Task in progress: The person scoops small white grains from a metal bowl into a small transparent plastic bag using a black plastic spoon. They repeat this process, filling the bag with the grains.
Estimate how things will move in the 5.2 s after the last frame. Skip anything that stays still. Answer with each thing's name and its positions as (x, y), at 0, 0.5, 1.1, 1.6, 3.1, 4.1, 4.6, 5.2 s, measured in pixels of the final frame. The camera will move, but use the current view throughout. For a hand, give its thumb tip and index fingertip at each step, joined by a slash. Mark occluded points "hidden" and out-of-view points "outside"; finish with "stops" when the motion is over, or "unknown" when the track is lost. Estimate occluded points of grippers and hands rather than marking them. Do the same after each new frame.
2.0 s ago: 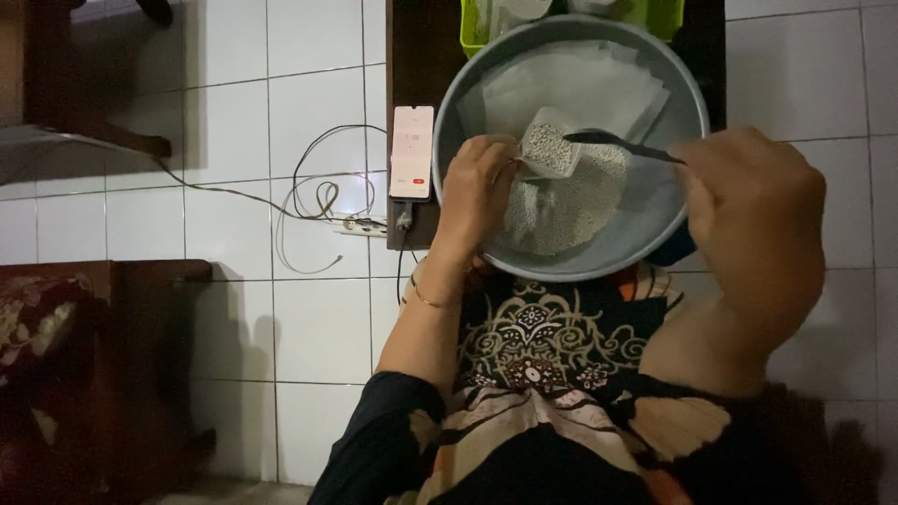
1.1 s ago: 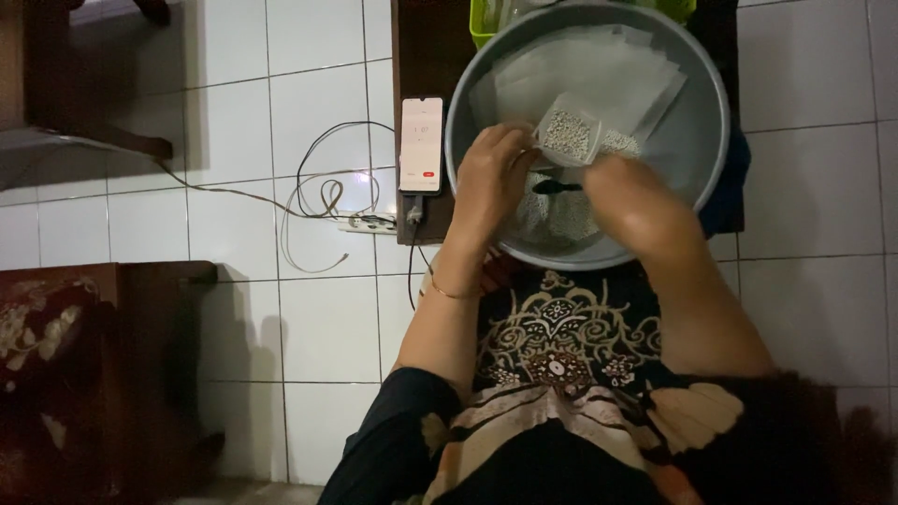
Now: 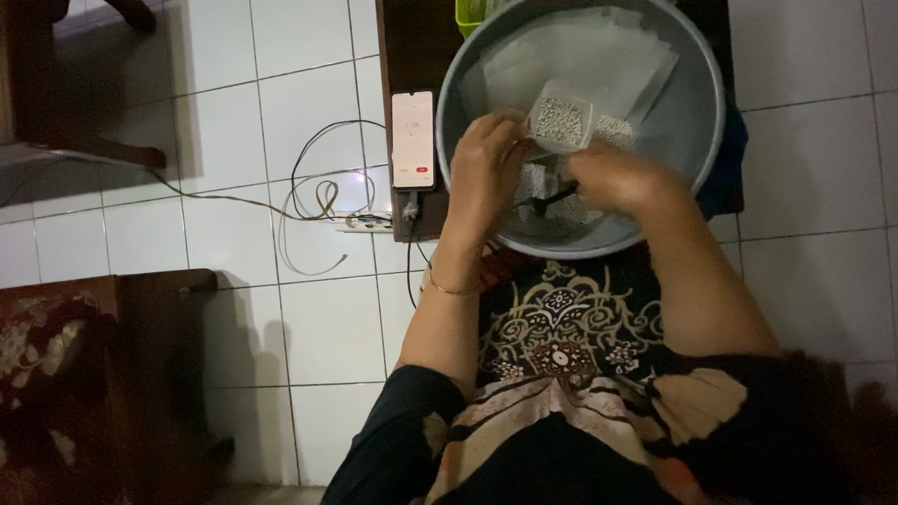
black plastic spoon: (558, 195) (598, 176) (650, 156) (661, 113) (639, 115) (665, 106) (637, 128) (555, 168)
left hand: (534, 140)/(528, 139) (526, 140)/(525, 130) (524, 140)/(523, 128) (536, 145)/(531, 139) (534, 145)/(532, 133) (531, 144)/(531, 129) (521, 148)/(530, 136) (502, 132)/(519, 115)
right hand: (580, 195)/(590, 193) (622, 179)/(606, 176) (688, 167)/(672, 144) (704, 131)/(689, 108) (692, 136)/(688, 128) (725, 122)/(716, 110) (665, 129)/(662, 159) (583, 171)/(583, 177)

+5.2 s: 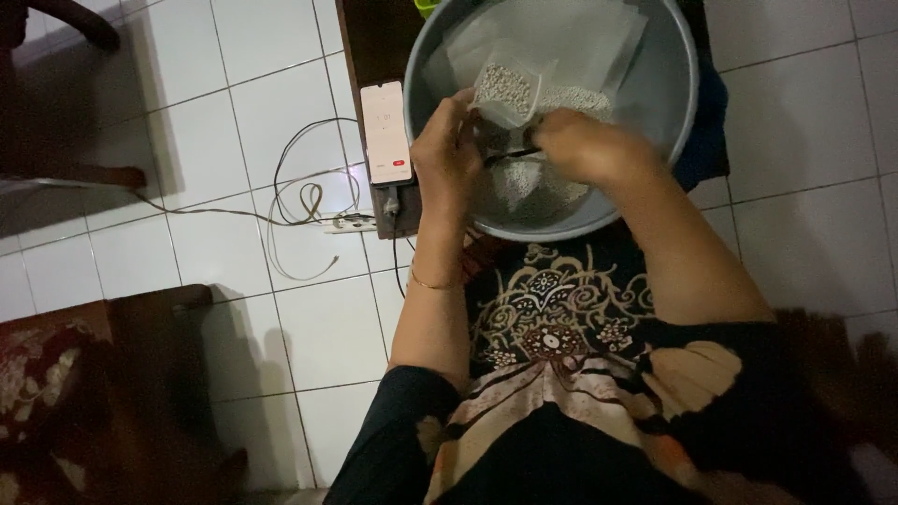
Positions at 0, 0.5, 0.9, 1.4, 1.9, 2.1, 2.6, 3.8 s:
black plastic spoon: (525, 151) (544, 175) (567, 179) (597, 155) (648, 135) (659, 114) (622, 108) (597, 112)
small clear plastic bag of white grains: (507, 91) (525, 101) (526, 99) (529, 99) (537, 112) (543, 116) (550, 117) (550, 120)
left hand: (464, 120)/(478, 102) (480, 130)/(495, 120) (487, 121)/(494, 123) (493, 132)/(505, 102) (487, 145)/(514, 106) (500, 139)/(517, 105) (495, 146)/(519, 108) (510, 136)/(517, 134)
right hand: (552, 152)/(553, 158) (553, 155)/(556, 171) (590, 171)/(580, 158) (625, 150)/(607, 141) (681, 135)/(671, 119) (689, 116)/(685, 98) (657, 120)/(661, 127) (641, 123)/(634, 127)

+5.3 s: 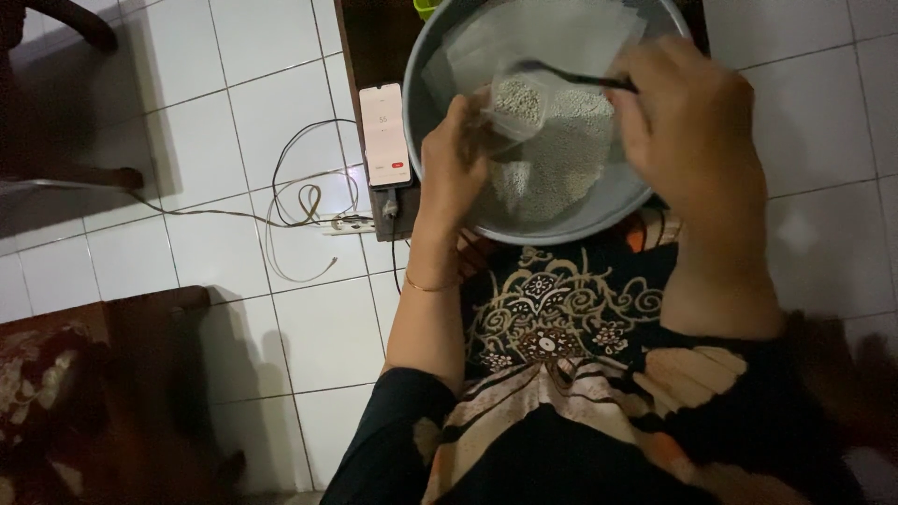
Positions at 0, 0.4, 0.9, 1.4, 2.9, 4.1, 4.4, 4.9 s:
black plastic spoon: (575, 77) (523, 66) (533, 73) (526, 58) (557, 70) (534, 162) (586, 157) (583, 144)
small clear plastic bag of white grains: (516, 104) (529, 112) (532, 111) (523, 109) (540, 111) (549, 98) stops
left hand: (473, 147)/(482, 117) (492, 141)/(503, 112) (484, 130)/(480, 136) (547, 156)/(500, 64) (513, 127)/(503, 121) (519, 113)/(525, 99) (521, 112)/(529, 97) (522, 112)/(530, 92)
right hand: (612, 86)/(619, 84) (547, 76)/(562, 91) (573, 79)/(588, 93) (546, 70)/(581, 94) (567, 93)/(580, 71) (559, 178)/(561, 194) (638, 150)/(583, 155) (632, 138)/(606, 143)

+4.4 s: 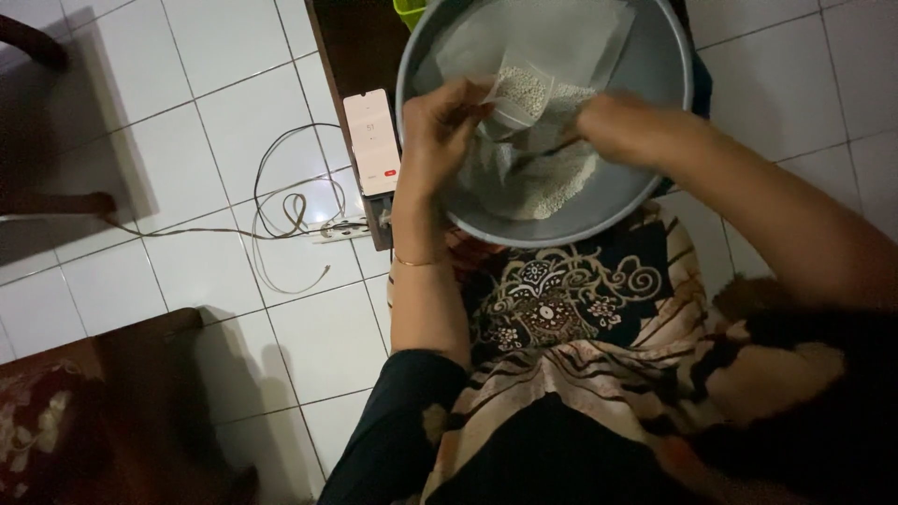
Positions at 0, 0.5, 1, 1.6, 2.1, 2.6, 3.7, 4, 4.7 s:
black plastic spoon: (561, 144) (556, 132) (574, 177) (598, 154) (617, 72) (571, 81) (542, 111) (557, 92) (588, 115)
small clear plastic bag of white grains: (521, 91) (522, 93) (527, 99) (529, 99) (533, 103) (531, 107) (526, 104) (535, 107) (534, 106)
left hand: (489, 108)/(496, 93) (490, 108)/(497, 88) (495, 115)/(500, 103) (499, 118)/(497, 120) (502, 121)/(496, 118) (502, 121)/(494, 122) stops
right hand: (613, 134)/(558, 143) (605, 123)/(580, 129) (603, 167)/(602, 180) (632, 152)/(612, 149) (666, 62)/(647, 55) (614, 56)/(606, 69) (602, 70)/(602, 112) (633, 91)/(601, 88) (655, 110)/(645, 128)

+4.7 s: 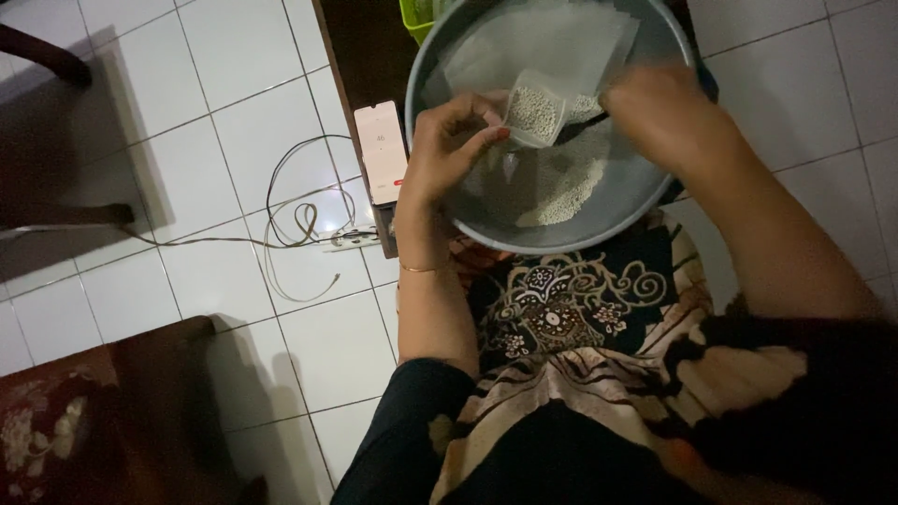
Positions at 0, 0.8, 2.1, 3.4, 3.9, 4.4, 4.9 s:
black plastic spoon: (589, 121) (578, 184) (590, 158) (566, 79) (577, 80) (579, 81) (597, 68)
small clear plastic bag of white grains: (535, 111) (533, 109) (536, 106) (538, 110) (537, 110) (538, 109) (523, 97)
left hand: (504, 127)/(494, 131) (505, 125)/(497, 130) (505, 120)/(500, 124) (511, 124)/(503, 126) (514, 124)/(504, 126) (511, 124)/(502, 128) (495, 119)/(490, 108)
right hand: (655, 115)/(645, 132) (601, 176)/(586, 163) (624, 150)/(602, 151) (652, 75)/(637, 92) (647, 76)/(631, 80) (640, 94)/(627, 95) (617, 81)/(613, 69)

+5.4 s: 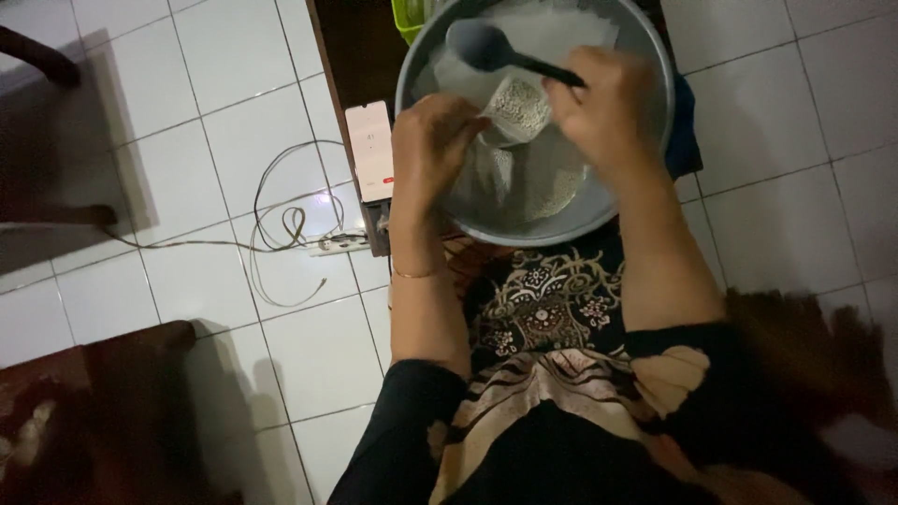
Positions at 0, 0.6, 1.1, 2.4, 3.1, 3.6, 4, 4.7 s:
black plastic spoon: (519, 60) (519, 49) (517, 50) (597, 123) (550, 156) (530, 171) (546, 173) (566, 147)
small clear plastic bag of white grains: (518, 108) (512, 106) (507, 106) (491, 90) (506, 67) (511, 74) stops
left hand: (487, 123)/(477, 116) (473, 119)/(469, 81) (471, 132)/(464, 108) (473, 115)/(478, 120) (477, 104)/(487, 90) (483, 99)/(491, 95) (487, 100)/(492, 99) (479, 107)/(489, 91)
right hand: (551, 76)/(563, 92) (534, 68)/(545, 85) (530, 68)/(540, 81) (627, 129)/(616, 116) (530, 173)/(521, 151) (540, 160)/(518, 160) (577, 162)/(562, 166) (605, 139)/(585, 142)

